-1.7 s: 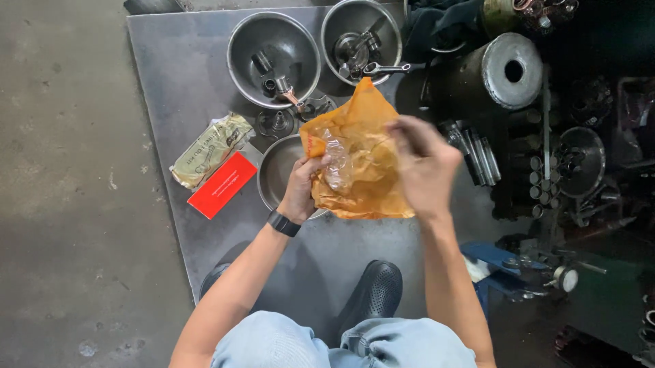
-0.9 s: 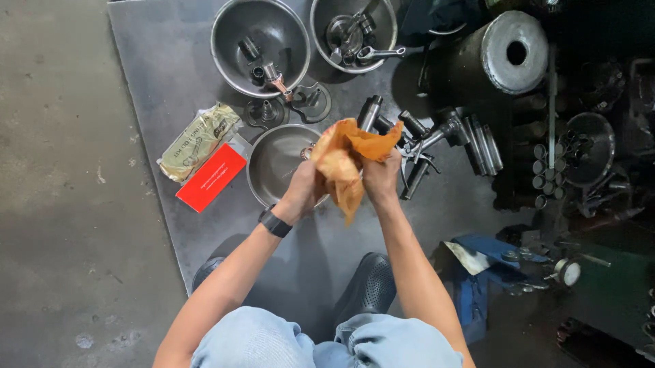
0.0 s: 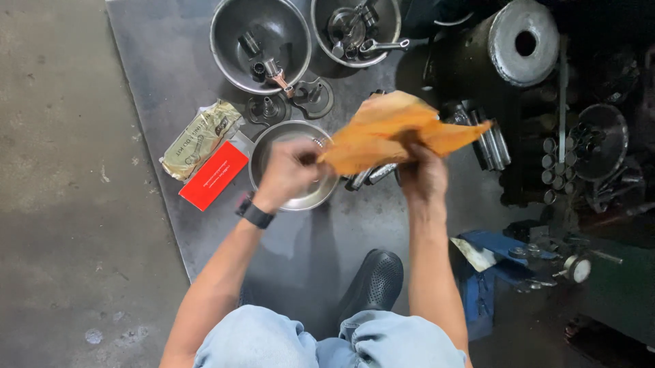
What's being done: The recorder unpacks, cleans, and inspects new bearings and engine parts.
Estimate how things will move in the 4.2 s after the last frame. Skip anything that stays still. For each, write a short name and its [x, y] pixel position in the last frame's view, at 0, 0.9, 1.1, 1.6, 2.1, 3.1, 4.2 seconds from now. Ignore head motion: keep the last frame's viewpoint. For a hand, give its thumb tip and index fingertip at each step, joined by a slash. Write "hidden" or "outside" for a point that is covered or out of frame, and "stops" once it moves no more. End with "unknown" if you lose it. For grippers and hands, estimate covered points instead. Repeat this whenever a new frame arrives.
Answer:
orange wrapping paper: [394, 133] [337, 127] [340, 153] [370, 144] [359, 180] [330, 156] [327, 142]
left hand: [331, 168]/[329, 153] [329, 160]/[327, 137] [335, 166]/[337, 157] [304, 148]/[304, 147] [324, 163]/[327, 163] [339, 159]/[340, 146] [334, 150]/[348, 156]
right hand: [409, 141]/[419, 121] [356, 150]/[355, 129] [352, 147]/[355, 139] [402, 150]/[405, 142] [371, 158]/[381, 161] [352, 160]/[356, 130] [352, 163]/[352, 142]

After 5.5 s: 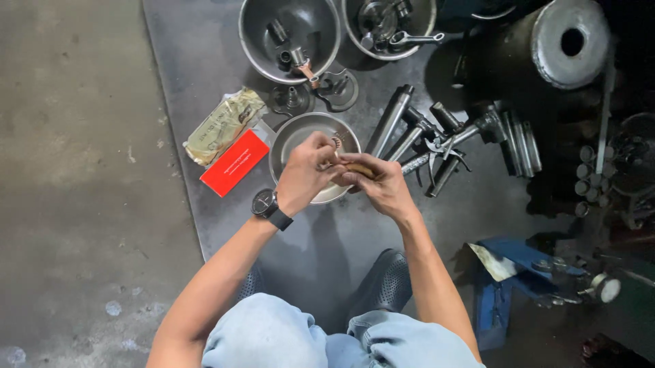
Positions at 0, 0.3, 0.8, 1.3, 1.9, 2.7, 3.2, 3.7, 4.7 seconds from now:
orange wrapping paper: [355, 169] [360, 161] [366, 155] [340, 141] [329, 146] hidden hidden hidden hidden
cream printed plastic pouch: [225, 126] [225, 126] [219, 90] [341, 176] [350, 182] [341, 153] [353, 143] [343, 128] [348, 130]
red cardboard box: [235, 163] [235, 163] [235, 163] [235, 163] [235, 163] [235, 163] [235, 163] [235, 163] [287, 149]
left hand: [342, 168]/[332, 163] [265, 160]/[244, 135] [208, 117]/[201, 106] [327, 160]/[335, 142] [339, 152]/[341, 146] [341, 162]/[335, 115] [334, 133]/[353, 136] [334, 140]/[315, 128] [289, 168]/[284, 109]
right hand: [344, 175]/[341, 156] [365, 155]/[360, 149] [368, 158]/[372, 144] [350, 136]/[349, 125] [360, 153]/[362, 142] [370, 154]/[371, 110] [360, 141]/[360, 143] [339, 148]/[344, 117] [348, 134]/[358, 118]

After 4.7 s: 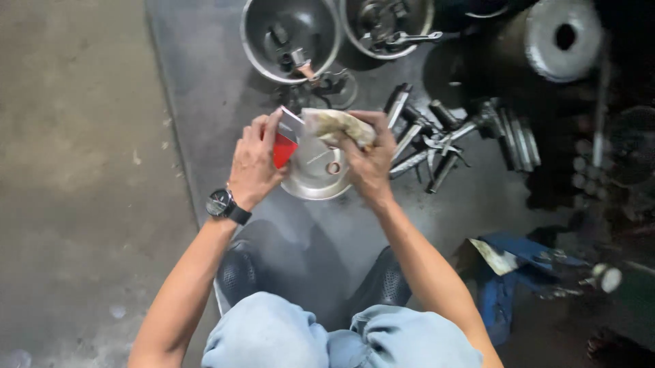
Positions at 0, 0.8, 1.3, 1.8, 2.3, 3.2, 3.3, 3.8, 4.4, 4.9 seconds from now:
red cardboard box: [280, 146] [308, 150] [314, 156] [318, 156] [393, 142] hidden hidden hidden hidden hidden
small copper needle bearing: [334, 168] [334, 168] [334, 168] [334, 168] [334, 168] [334, 168] [334, 168] [334, 168] [329, 136] [320, 140]
left hand: [284, 168]/[277, 109] [313, 160]/[312, 106] [329, 167]/[335, 109] [337, 165]/[339, 110] [382, 192]/[412, 131] [345, 153]/[351, 113] [322, 138]/[326, 100] [323, 171]/[328, 165] [321, 147]/[322, 145] [312, 152]/[319, 143]
right hand: [340, 132]/[349, 116] [346, 127]/[358, 116] [338, 150]/[341, 113] [328, 151]/[336, 144] [398, 159]/[401, 140] [376, 77]/[318, 94] [405, 55]/[357, 59] [349, 146]/[351, 136] [422, 156]/[449, 137] [440, 155]/[448, 142]

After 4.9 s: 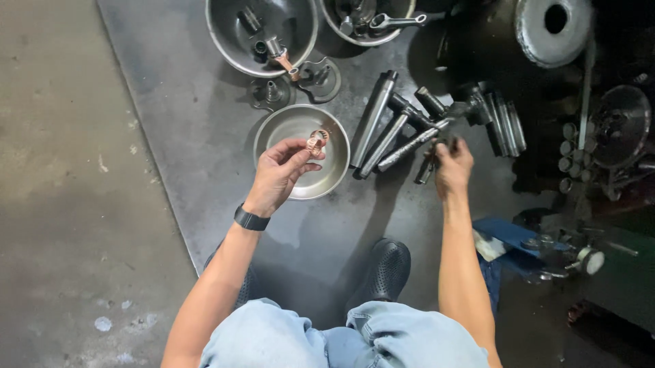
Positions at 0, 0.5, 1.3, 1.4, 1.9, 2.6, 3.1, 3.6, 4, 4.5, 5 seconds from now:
small copper needle bearing: [314, 146] [303, 151] [284, 150] [287, 150] [291, 154] stops
metal pliers: [442, 137] [463, 112] [307, 158] [310, 158] [312, 162] [311, 161] [311, 161] [308, 161] [310, 162] stops
left hand: [305, 152]/[311, 142] [306, 158]/[307, 135] [294, 152]/[294, 135] [295, 152]/[295, 135] [287, 147]/[305, 144] [293, 146]/[303, 144] [292, 145]/[303, 142] [293, 146]/[304, 141] stops
right hand: [435, 146]/[443, 132] [498, 85]/[456, 89] [321, 165]/[314, 143] [323, 166]/[315, 147] [321, 168]/[324, 163] [323, 166]/[327, 159] [323, 166]/[328, 158] [324, 165]/[327, 155] [324, 167]/[325, 160] stops

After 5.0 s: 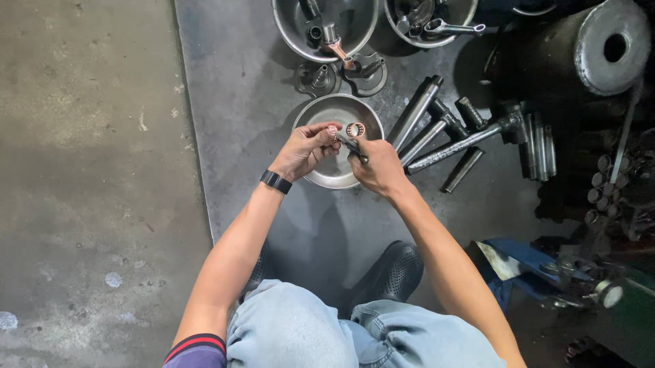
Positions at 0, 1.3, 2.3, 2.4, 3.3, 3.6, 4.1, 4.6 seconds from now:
right hand: [353, 158]/[352, 147] [353, 154]/[350, 132] [357, 154]/[349, 140] [357, 153]/[354, 143] [360, 154]/[356, 142] [361, 152]/[360, 142] [361, 152]/[362, 143] [362, 153]/[363, 149]

